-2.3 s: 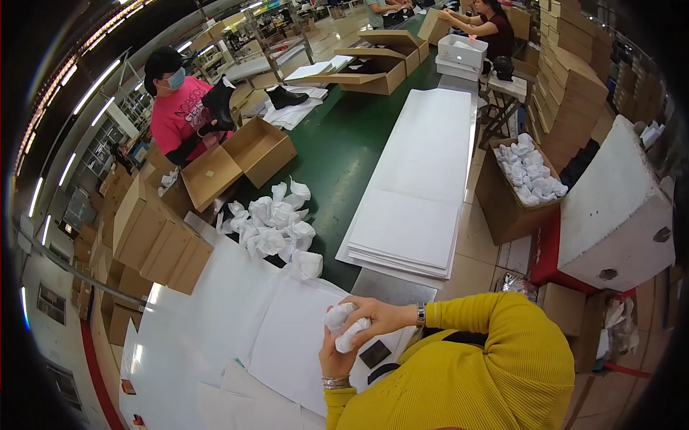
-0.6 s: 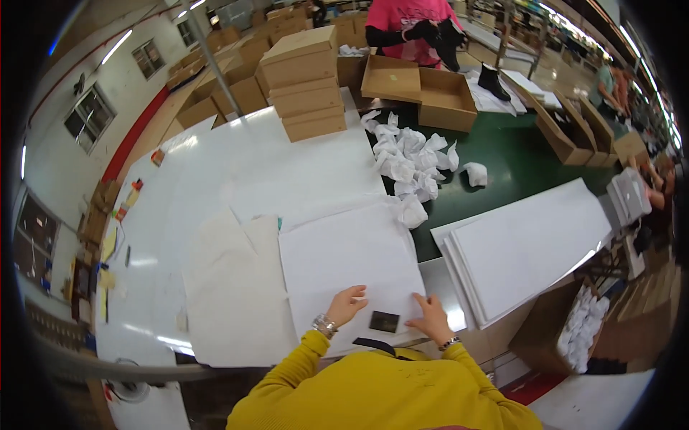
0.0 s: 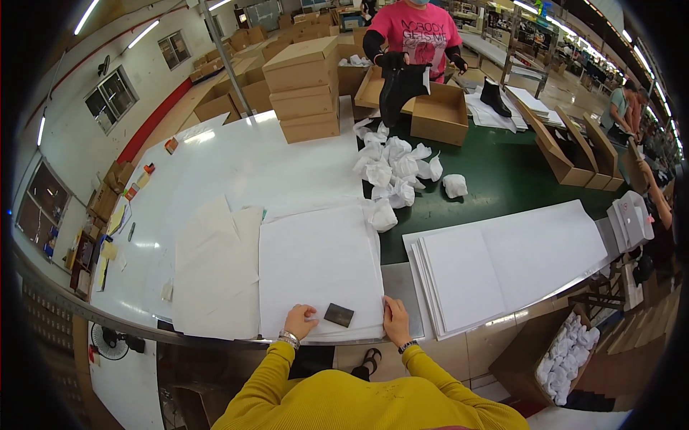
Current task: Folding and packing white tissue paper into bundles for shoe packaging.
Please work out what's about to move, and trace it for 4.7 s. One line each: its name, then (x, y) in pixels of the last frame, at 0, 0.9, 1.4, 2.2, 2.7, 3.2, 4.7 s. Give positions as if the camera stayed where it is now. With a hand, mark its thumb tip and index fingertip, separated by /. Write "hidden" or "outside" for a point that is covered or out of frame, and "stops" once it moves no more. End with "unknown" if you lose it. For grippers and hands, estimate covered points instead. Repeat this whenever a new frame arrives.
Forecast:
tissue paper sheet: (215, 274) (215, 274) (215, 274) (213, 283) (208, 281) (209, 290) (274, 334)
left hand: (317, 322)/(313, 312) (315, 324)/(312, 313) (321, 315)/(323, 308) (232, 287)/(226, 281) (220, 297)/(223, 302) (214, 311)/(217, 315) (252, 324)/(257, 319)
right hand: (387, 308)/(386, 299) (391, 306)/(389, 299) (408, 305)/(411, 297) (359, 314)/(359, 300) (352, 314)/(356, 302) (257, 308)/(262, 307) (270, 335)/(279, 316)

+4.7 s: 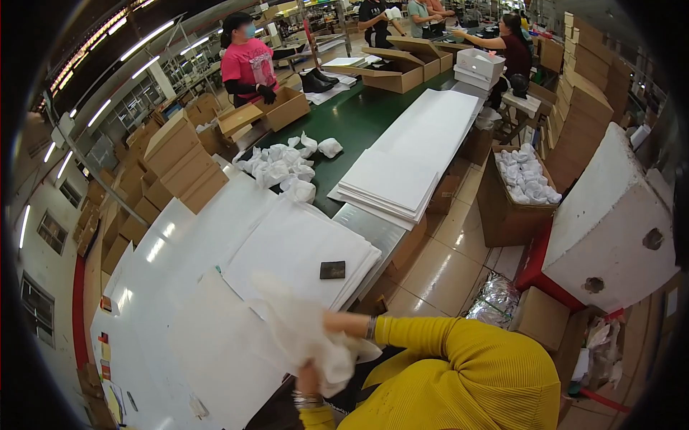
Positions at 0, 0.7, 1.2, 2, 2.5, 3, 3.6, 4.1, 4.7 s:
small dark rectangular block: (333, 270) (333, 270) (334, 265) (331, 271) (332, 251) (344, 273) stops
tissue paper sheet: (310, 333) (320, 364) (283, 325) (290, 250) (288, 248) (288, 251) (281, 254) (306, 270) (296, 257)
left hand: (287, 359)/(288, 354) (310, 353)/(294, 334) (281, 328)/(268, 317) (305, 267)/(301, 259) (307, 274)/(304, 263) (289, 257)/(289, 262) (291, 277)/(281, 263) (316, 281)/(310, 280) (312, 269)/(297, 259)
right hand: (306, 324)/(298, 308) (318, 337)/(310, 337) (337, 276)/(329, 260) (336, 281)/(329, 268) (333, 262)/(329, 249) (309, 267)/(294, 259) (304, 263)/(289, 257) (327, 280)/(317, 268) (302, 256)/(300, 244)

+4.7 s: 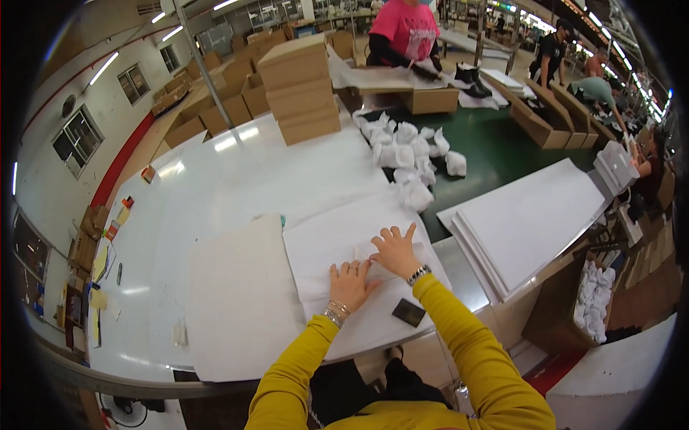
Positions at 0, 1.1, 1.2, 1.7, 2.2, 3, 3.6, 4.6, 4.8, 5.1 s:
tissue paper sheet: (368, 263) (376, 354) (367, 356) (367, 369) (373, 350) (371, 364) (373, 358) (447, 171) (481, 156) (481, 156)
left hand: (377, 281)/(367, 262) (385, 360)/(392, 346) (370, 344)/(375, 334) (372, 353)/(384, 333) (381, 342)/(380, 331) (375, 359)/(366, 327) (388, 376)/(387, 349) (304, 334)/(300, 320) (270, 327)/(259, 313) (255, 322)/(237, 310)
right hand: (373, 261)/(377, 246) (384, 340)/(385, 324) (381, 348)/(378, 331) (378, 391)/(378, 352) (380, 381)/(378, 379) (367, 381)/(367, 364) (385, 360)/(383, 356) (432, 293)/(435, 267) (411, 314)/(425, 284) (412, 308)/(422, 280)

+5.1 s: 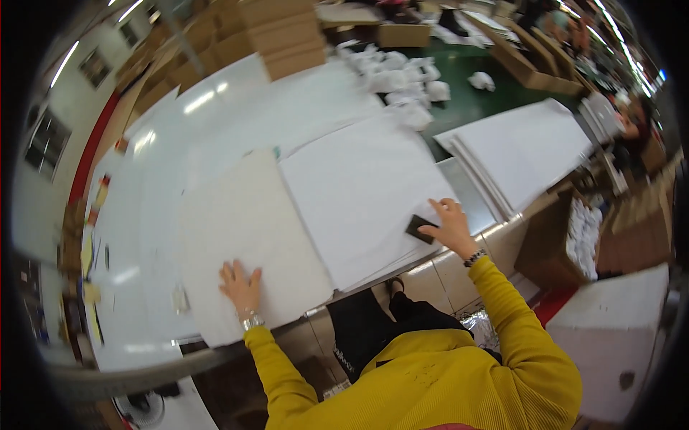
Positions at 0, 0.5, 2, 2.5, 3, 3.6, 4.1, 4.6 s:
small dark rectangular block: (421, 228) (294, 198) hidden (422, 236) (420, 238) (419, 225) (415, 212) (422, 224)
tissue paper sheet: (250, 242) (250, 242) (339, 270) (347, 174) (365, 184) (389, 198) (382, 186) (374, 183)
left hand: (257, 272)/(235, 262) (263, 269)/(219, 266) (334, 272)/(316, 253) (348, 183)/(345, 162) (371, 196)/(357, 168) (399, 240)/(395, 220) (398, 231)/(392, 212) (370, 207)/(369, 207)
right hand: (423, 233)/(430, 204) (300, 206)/(298, 190) (353, 252)/(344, 234) (421, 245)/(421, 230) (418, 250)/(417, 236) (416, 233)/(416, 226) (410, 221)/(410, 211) (422, 236)/(419, 223)

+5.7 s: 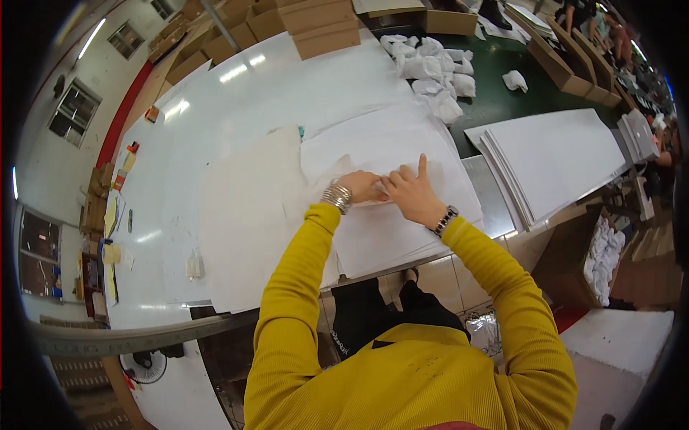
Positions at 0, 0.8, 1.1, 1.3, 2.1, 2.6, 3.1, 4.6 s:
tissue paper sheet: (377, 187) (358, 178) (361, 171) (385, 135) (384, 285) (385, 286) (391, 243) (385, 281)
left hand: (387, 200)/(378, 184) (368, 192)/(365, 172) (388, 187)/(384, 153) (389, 166)/(378, 140) (404, 265)/(408, 243) (390, 237)/(411, 237) (410, 261)/(412, 240) (396, 303)/(399, 274)
right hand: (399, 196)/(389, 183) (379, 187)/(382, 174) (395, 160)/(397, 151) (424, 171)/(430, 153) (407, 285)/(402, 260) (414, 295)/(397, 291) (409, 276)/(423, 250) (397, 312)/(398, 285)

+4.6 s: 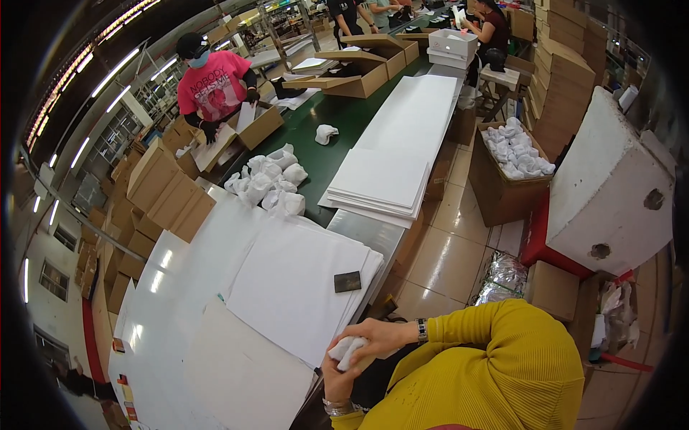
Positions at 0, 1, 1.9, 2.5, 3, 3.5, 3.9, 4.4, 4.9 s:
tissue paper sheet: (347, 350) (302, 153) stops
left hand: (352, 358)/(341, 338) outside/(406, 421) (401, 418)/(419, 397) (405, 409)/(416, 386) outside/(434, 392) outside/(419, 404) (355, 380)/(339, 351) (276, 383)/(260, 383) (277, 381)/(262, 383)
right hand: (353, 363)/(342, 346) (373, 343)/(368, 335) (391, 362)/(379, 355) (396, 362)/(384, 354) (392, 366)/(379, 358) (394, 366)/(380, 359) stops

